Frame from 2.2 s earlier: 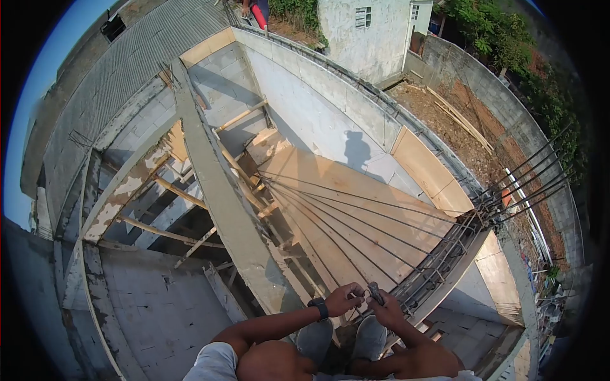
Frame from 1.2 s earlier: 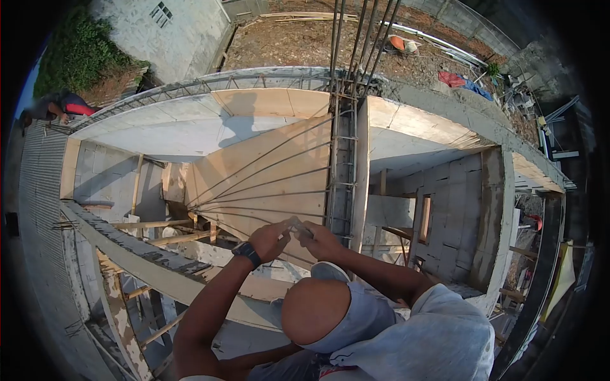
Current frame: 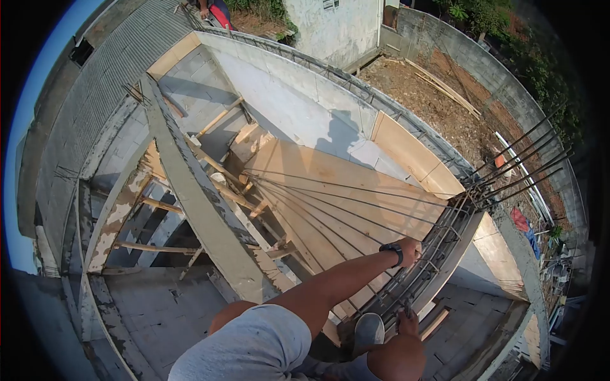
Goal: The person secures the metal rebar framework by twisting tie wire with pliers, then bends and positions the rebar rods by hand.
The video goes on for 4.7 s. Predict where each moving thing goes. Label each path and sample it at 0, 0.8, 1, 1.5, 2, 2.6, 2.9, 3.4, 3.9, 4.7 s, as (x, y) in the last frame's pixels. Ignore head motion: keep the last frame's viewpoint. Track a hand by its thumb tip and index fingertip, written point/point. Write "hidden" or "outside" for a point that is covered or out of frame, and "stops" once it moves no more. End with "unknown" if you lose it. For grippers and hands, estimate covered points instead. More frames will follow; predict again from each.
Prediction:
metal pliers: (408, 311) (407, 337) (392, 365) outside outside hidden hidden hidden hidden hidden
thin piece of tie wire: (419, 253) (398, 241) (392, 251) (374, 287) (382, 295) (390, 298) (412, 295) (394, 272) (355, 255) (289, 246)
left hand: (416, 252)/(415, 254) (404, 239)/(401, 239) (398, 247)/(395, 247) (382, 281)/(380, 281) (388, 291)/(386, 291) (393, 295)/(390, 296) (414, 293)/(413, 293) (393, 274)/(396, 262) (348, 247)/(355, 243) (282, 245)/(289, 243)
right hand: (400, 310)/(399, 313) (403, 336)/(406, 340) (387, 365)/(391, 369) outside outside (419, 365)/(423, 370) (422, 314)/(417, 316) (395, 281)/(390, 284) (366, 262)/(366, 266) (293, 246)/(293, 247)

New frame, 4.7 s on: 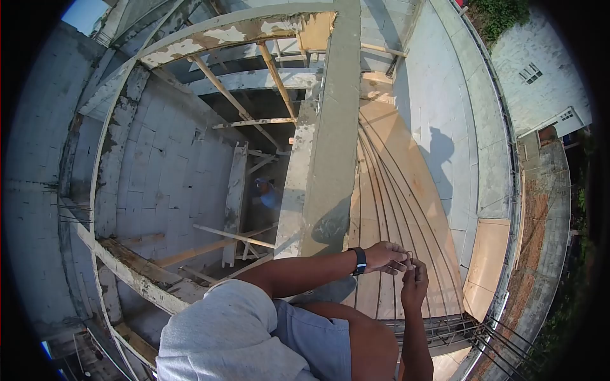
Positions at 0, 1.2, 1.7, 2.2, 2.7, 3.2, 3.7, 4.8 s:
thin piece of tie wire: (408, 261) (412, 268) (422, 269) (421, 268) (412, 262) (409, 274) (424, 289) (423, 366)
left hand: (406, 256)/(408, 257) (408, 265)/(410, 264) (420, 270)/(421, 269) (420, 266)/(421, 265) (409, 261)/(409, 259) (407, 272)/(406, 271) (421, 287)/(421, 283) (422, 332)/(425, 326)
right hand: (412, 266)/(408, 263) (412, 273)/(413, 263) (424, 276)/(421, 270) (423, 271)/(420, 271) (414, 267)/(413, 258) (410, 278)/(412, 268) (424, 295)/(423, 290) (426, 366)/(426, 364)

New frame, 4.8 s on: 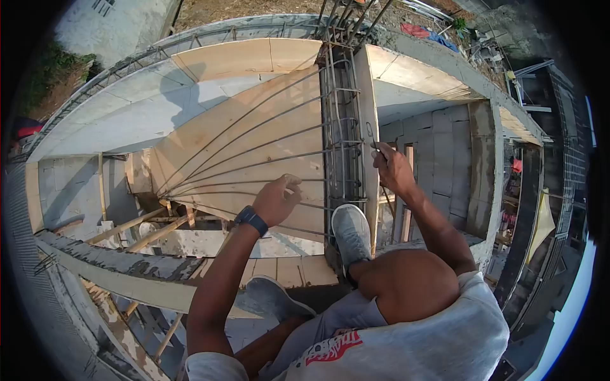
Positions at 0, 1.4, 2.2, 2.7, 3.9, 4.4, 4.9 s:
thin piece of tie wire: (377, 157) (354, 163) (359, 166) (358, 159) (352, 161) (351, 159) (353, 169)
left hand: (301, 195)/(297, 183) (351, 153)/(353, 151) (351, 160)/(350, 160) (352, 162)/(350, 160) (348, 148)/(355, 152) (348, 147)/(356, 157) (349, 155)/(337, 151)
right hand: (377, 155)/(376, 150) (353, 165)/(355, 166) (367, 164)/(371, 169) (360, 158)/(368, 159) (348, 166)/(354, 161) (353, 157)/(351, 161) (345, 171)/(344, 176)

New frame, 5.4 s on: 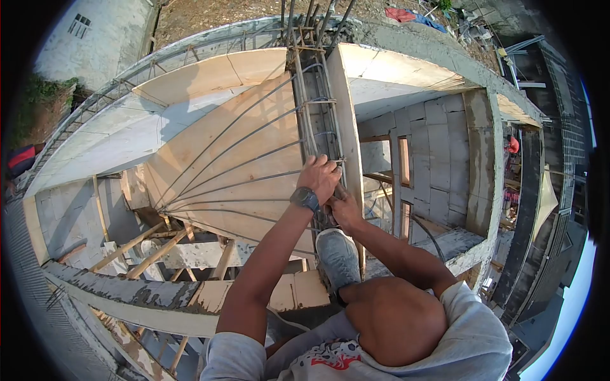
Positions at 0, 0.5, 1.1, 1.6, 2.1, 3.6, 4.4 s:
thin piece of tie wire: (336, 189) (335, 189) hidden hidden hidden (340, 180) (345, 178)
left hand: (335, 175)/(336, 172) (330, 181)/(333, 173) (330, 186)/(329, 184) (336, 180)/(335, 171) (340, 178)/(338, 171) (334, 178)/(337, 170) (334, 174)/(337, 163)
right hand: (326, 198)/(326, 187) (325, 197)/(325, 199) (340, 193)/(337, 201) (341, 194)/(340, 199) (339, 195)/(343, 197) (341, 183)/(339, 194) (349, 174)/(341, 181)

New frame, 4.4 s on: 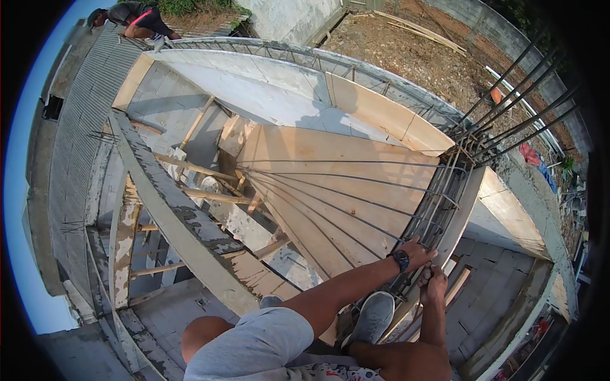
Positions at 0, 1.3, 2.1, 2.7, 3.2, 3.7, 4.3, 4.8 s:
thin piece of tie wire: (429, 266) (427, 272) (422, 262) (420, 261) (424, 273) (419, 277) (418, 275) hidden
left hand: (423, 258)/(430, 252) (422, 268)/(425, 263) (424, 261)/(418, 255) (414, 255)/(422, 258) (420, 255)/(420, 259) (425, 258)/(425, 259) (420, 269)/(420, 259) (419, 273)/(422, 260)
right hand: (435, 265)/(427, 266) (432, 270)/(432, 272) (427, 269)/(428, 271) (423, 259)/(420, 265) (426, 282)/(427, 283) (416, 289)/(420, 291) (412, 284)/(414, 283) (441, 364)/(440, 365)

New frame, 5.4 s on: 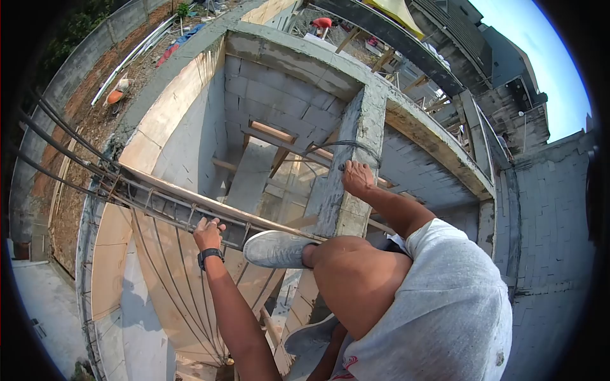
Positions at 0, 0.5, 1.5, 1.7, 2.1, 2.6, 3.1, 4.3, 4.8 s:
metal pliers: (345, 171) (259, 210) (222, 246) (222, 247) (220, 247) (214, 249) (219, 250) (211, 261) (214, 258)
left hand: (214, 221)/(205, 217) (222, 231)/(223, 227) (207, 231)/(205, 231) (211, 239)/(219, 237) (212, 240)/(231, 236) (200, 243)/(222, 234) (198, 249)/(213, 236) (203, 221)/(210, 224) (203, 223)/(209, 227)
right hand: (345, 175)/(349, 168) (259, 207)/(263, 210) (229, 245)/(230, 250) (223, 246)/(223, 243) (223, 241)/(228, 244) (210, 241)/(220, 244) (215, 242)/(226, 247) (209, 255)/(218, 257) (214, 251)/(220, 251)

